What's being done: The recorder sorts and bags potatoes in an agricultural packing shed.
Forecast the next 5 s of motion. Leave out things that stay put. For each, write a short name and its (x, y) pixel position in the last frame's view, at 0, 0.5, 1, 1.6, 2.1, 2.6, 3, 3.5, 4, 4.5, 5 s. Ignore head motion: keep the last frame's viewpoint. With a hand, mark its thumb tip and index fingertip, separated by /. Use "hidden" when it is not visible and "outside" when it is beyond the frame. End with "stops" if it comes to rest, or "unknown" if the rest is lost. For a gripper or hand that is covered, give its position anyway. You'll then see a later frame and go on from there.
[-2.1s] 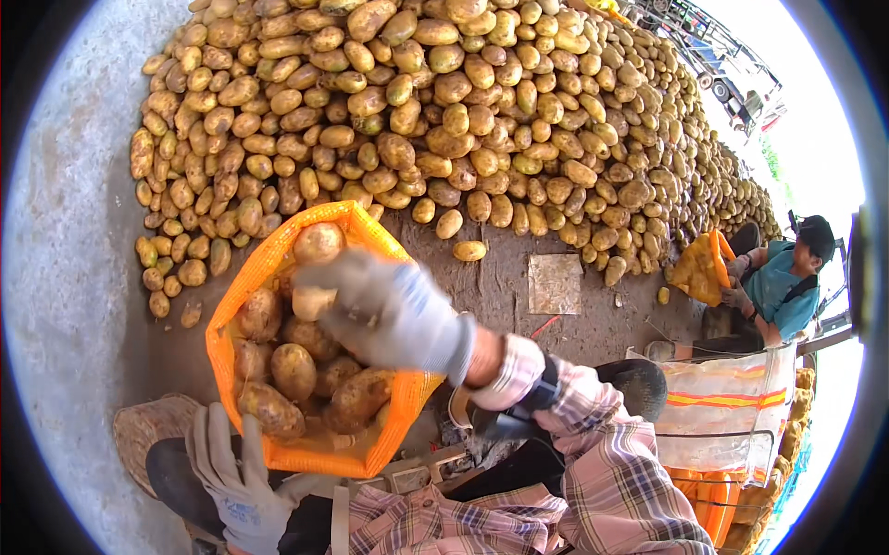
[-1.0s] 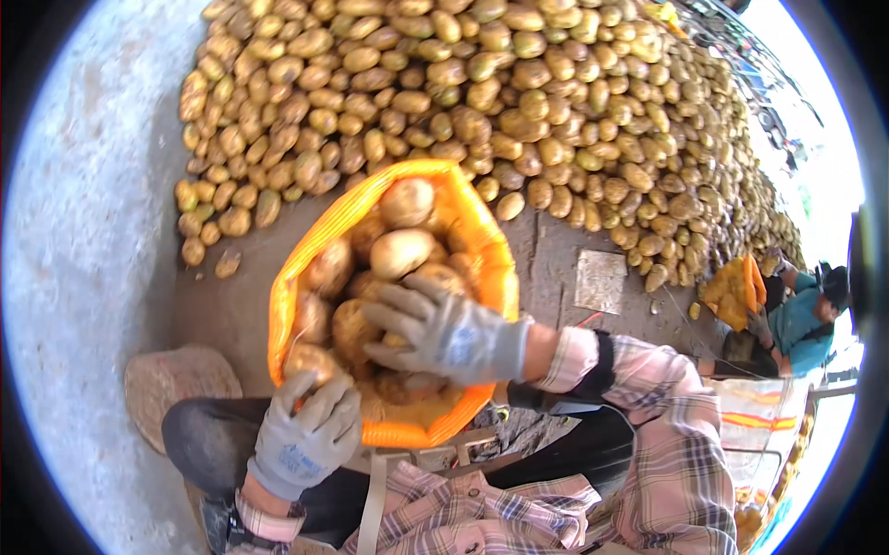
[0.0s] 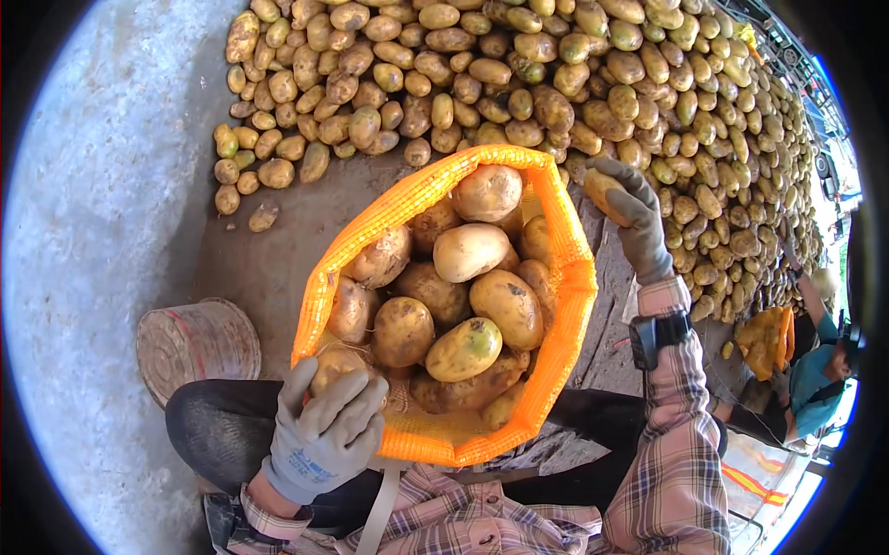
orange mesh bag of potatoes: (444, 308) (451, 321) (458, 295) (451, 310) (446, 327) (432, 389) (456, 370) (469, 371) (494, 353) (481, 332) (452, 339)
pale oval potato: (606, 194) (434, 305) stops
large knobby potato: (623, 121) (623, 121) (565, 119) (632, 182) (431, 425) (421, 470) (439, 464) (467, 440) (491, 414) (459, 456) (432, 461)
yellow oval potato: hidden hidden hidden hidden hidden hidden (581, 240) (581, 240) (581, 240) (581, 240) (552, 285)
left hand: (368, 420)/(369, 423) (382, 434)/(372, 430) (374, 424)/(373, 415) (385, 419)/(390, 405) (374, 432)/(375, 426) (395, 450)/(389, 430) (420, 473)/(435, 400) (451, 432)/(462, 398) (451, 463)/(453, 416) (433, 478)/(436, 461) (462, 518)/(465, 491)
right hand: (613, 201)/(598, 177) (517, 216)/(504, 164) (558, 132)/(583, 125) (689, 223)/(688, 175) (416, 400)/(383, 334) (398, 438)/(363, 361) (503, 455)/(498, 433) (498, 465)/(491, 445) (500, 461)/(501, 445) (529, 451)/(530, 441) (567, 247)/(572, 231)

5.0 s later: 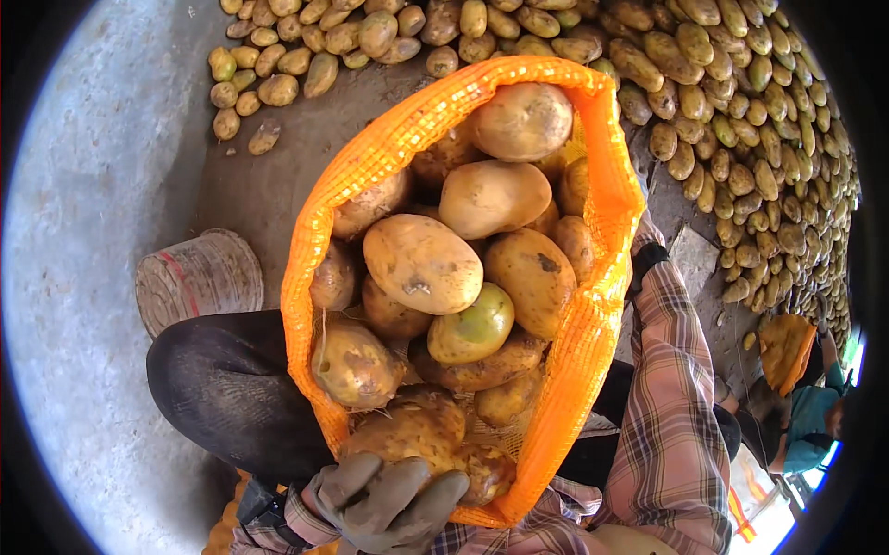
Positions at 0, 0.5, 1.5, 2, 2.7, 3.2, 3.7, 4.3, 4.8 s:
orange mesh bag of potatoes: (458, 291) (463, 290) (467, 275) (455, 291) (455, 275) (452, 268) (458, 286) (507, 427) (507, 427)
yellow oval potato: (590, 238) (425, 434) (428, 382) stops
yellow-green oval potato: hidden hidden (560, 146) (719, 270) (396, 351) stops
large greenish-yellow potato: hidden hidden hidden hidden hidden (522, 66) (671, 107) (644, 487) (700, 409)
left hand: (442, 509)/(450, 478) (455, 486)/(446, 470) (451, 530)/(444, 502) (467, 482)/(489, 472) (453, 503)/(458, 480) (456, 513)/(447, 489) (476, 483)/(492, 466) (574, 553)/(554, 374) (710, 460)/(743, 245)
right hand: (604, 186)/(611, 169) (491, 443)/(436, 422) (568, 163)/(571, 136) (746, 294)/(694, 156) (564, 113)/(561, 63) (515, 85)/(520, 56) (728, 163)/(699, 70) (637, 519)/(779, 381) (622, 464)/(761, 313)

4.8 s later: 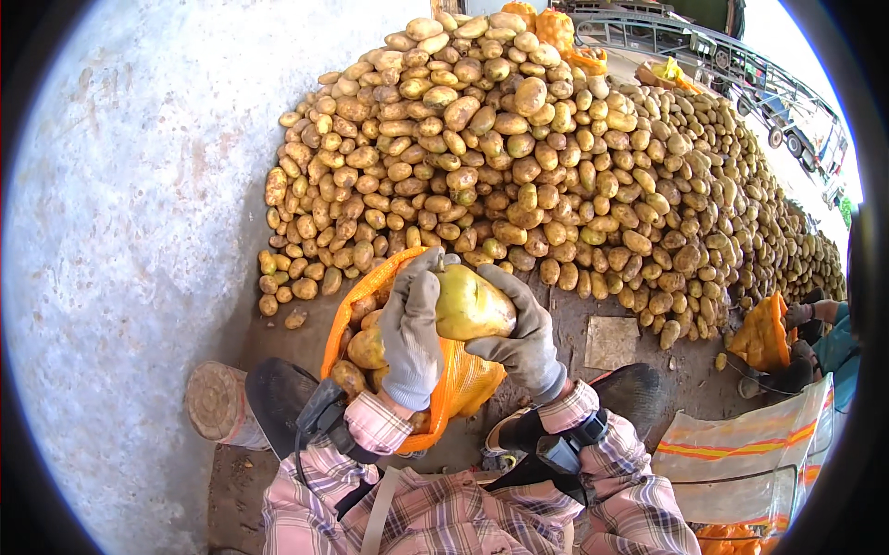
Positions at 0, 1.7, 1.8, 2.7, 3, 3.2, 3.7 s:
large greenish-yellow potato: (469, 304) (481, 282) (482, 281) (486, 275) (425, 280) (362, 304) (456, 376)
left hand: (422, 276)/(432, 252) (440, 237)/(473, 238) (439, 235)/(472, 237) (438, 253)/(418, 203) (433, 305)/(432, 228) (365, 298)/(357, 258) (444, 397)/(452, 352)
right hand: (464, 349)/(485, 270) (478, 320)/(508, 257) (483, 316)/(506, 257) (500, 270)/(498, 253) (461, 291)/(448, 246) (462, 361)/(436, 321) (496, 381)/(500, 383)

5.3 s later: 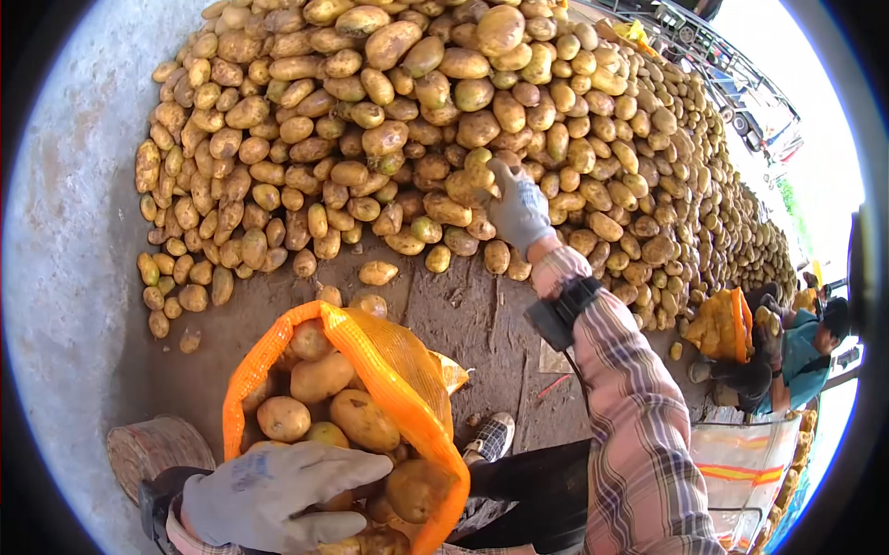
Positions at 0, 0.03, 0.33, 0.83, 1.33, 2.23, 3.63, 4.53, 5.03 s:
orange mesh bag of potatoes: (347, 423) (347, 423) (347, 423) (338, 439) (342, 430) (348, 460) stops
long green-tinged potato: (481, 173) (475, 174) (484, 170) (357, 488) stops
large oblong yellow potato: hidden hidden hidden hidden (465, 187) (352, 387) hidden (423, 429) (423, 429)
large brown-patched potato: hidden hidden hidden hidden hidden hidden hidden (491, 288) (442, 320)
left hand: (348, 528)/(369, 466) (334, 513)/(356, 454) (232, 341)/(227, 285) (292, 351)/(270, 307) (276, 388)/(250, 334) (268, 367)/(310, 316) (400, 451)/(391, 425) (327, 342)/(340, 307) (328, 377)/(342, 321)
right hand: (471, 208)/(485, 180) (471, 191)/(488, 162) (478, 159)/(487, 142) (389, 459)/(356, 471) (482, 233)/(472, 210) (384, 417)/(289, 334) (433, 411)/(436, 375) (521, 252)/(478, 247) (408, 387)/(455, 244)

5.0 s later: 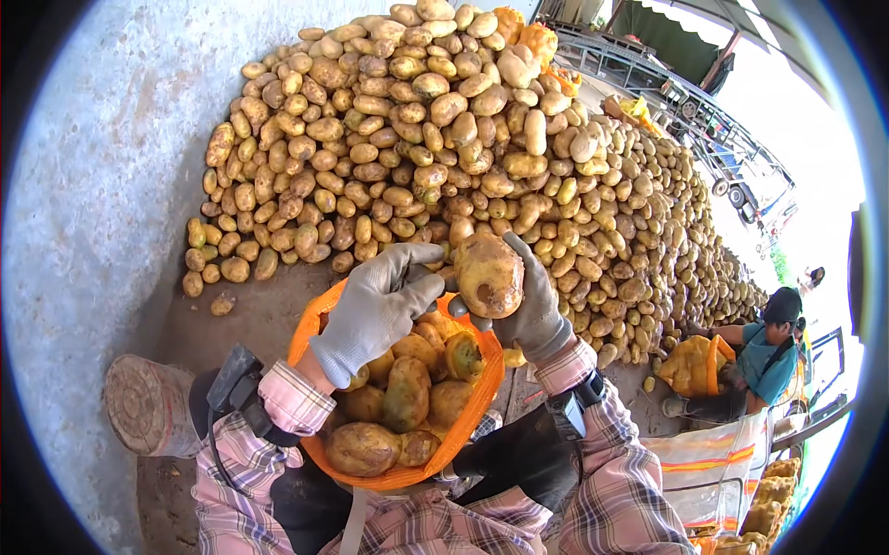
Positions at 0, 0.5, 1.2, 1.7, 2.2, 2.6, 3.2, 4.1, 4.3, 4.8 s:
orange mesh bag of potatoes: (396, 386) (396, 386) (396, 386) (412, 379) (408, 377) (409, 383) (370, 389) (392, 388) (404, 388) (409, 383)
large brown-patched potato: (488, 275) (467, 287) (500, 289) (438, 314) (425, 318) (435, 317) (440, 304) stops
long tan potato: hidden hidden hidden hidden hidden hidden hidden (557, 282) (441, 315) (419, 317)
left hand: (440, 272)/(442, 254) (451, 309)/(442, 261) (438, 270)/(445, 254) (439, 279)/(436, 262) (438, 263)/(436, 257) (430, 289)/(440, 263) (389, 298)/(409, 270) (387, 303)/(394, 267) (408, 298)/(403, 273) (406, 280)/(407, 262)
right hand: (464, 312)/(497, 236) (469, 287)/(481, 250) (541, 248)/(485, 253) (438, 330)/(428, 279) (439, 330)/(428, 298) (447, 320)/(449, 312) (540, 292)/(518, 275) (565, 277)/(556, 250) (436, 343)/(435, 276) (423, 338)/(421, 297)

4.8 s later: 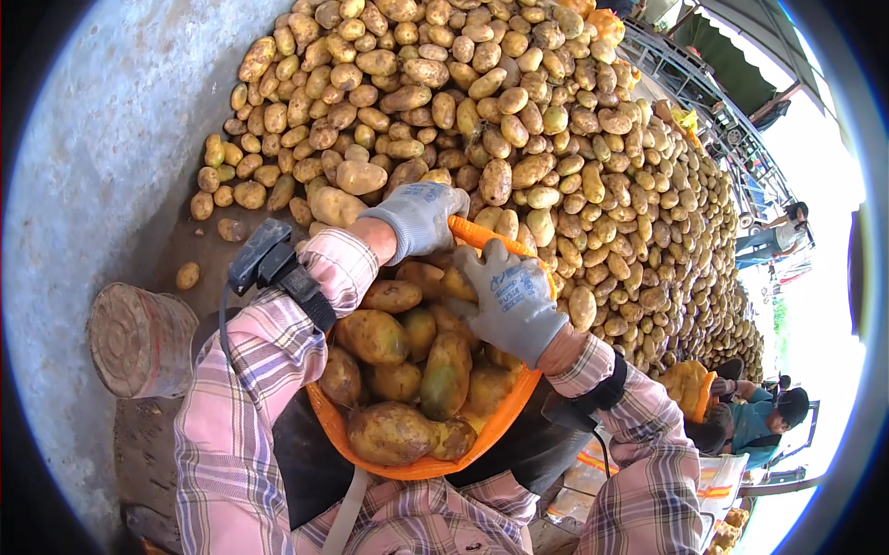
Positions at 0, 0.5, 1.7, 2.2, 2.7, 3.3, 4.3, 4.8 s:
orange mesh bag of potatoes: (431, 350) (427, 346) (441, 335) (428, 340) (415, 334) (411, 339) (422, 347) (419, 349)
long tan potato: (461, 282) (462, 269) hidden hidden (530, 287) stops
left hand: (454, 237)/(457, 218) (455, 227)/(455, 208) (456, 240)/(470, 221) (455, 246)/(471, 223) (438, 264)/(450, 226) (440, 288)/(420, 238) (443, 299)/(443, 245) (443, 282)/(450, 239)
right hand: (464, 306)/(470, 260) (466, 287)/(475, 250) (489, 279)/(499, 248) (484, 276)/(489, 251) (617, 300)/(620, 271) (533, 307)/(550, 305) (523, 279)/(535, 263) (533, 292)/(545, 275)

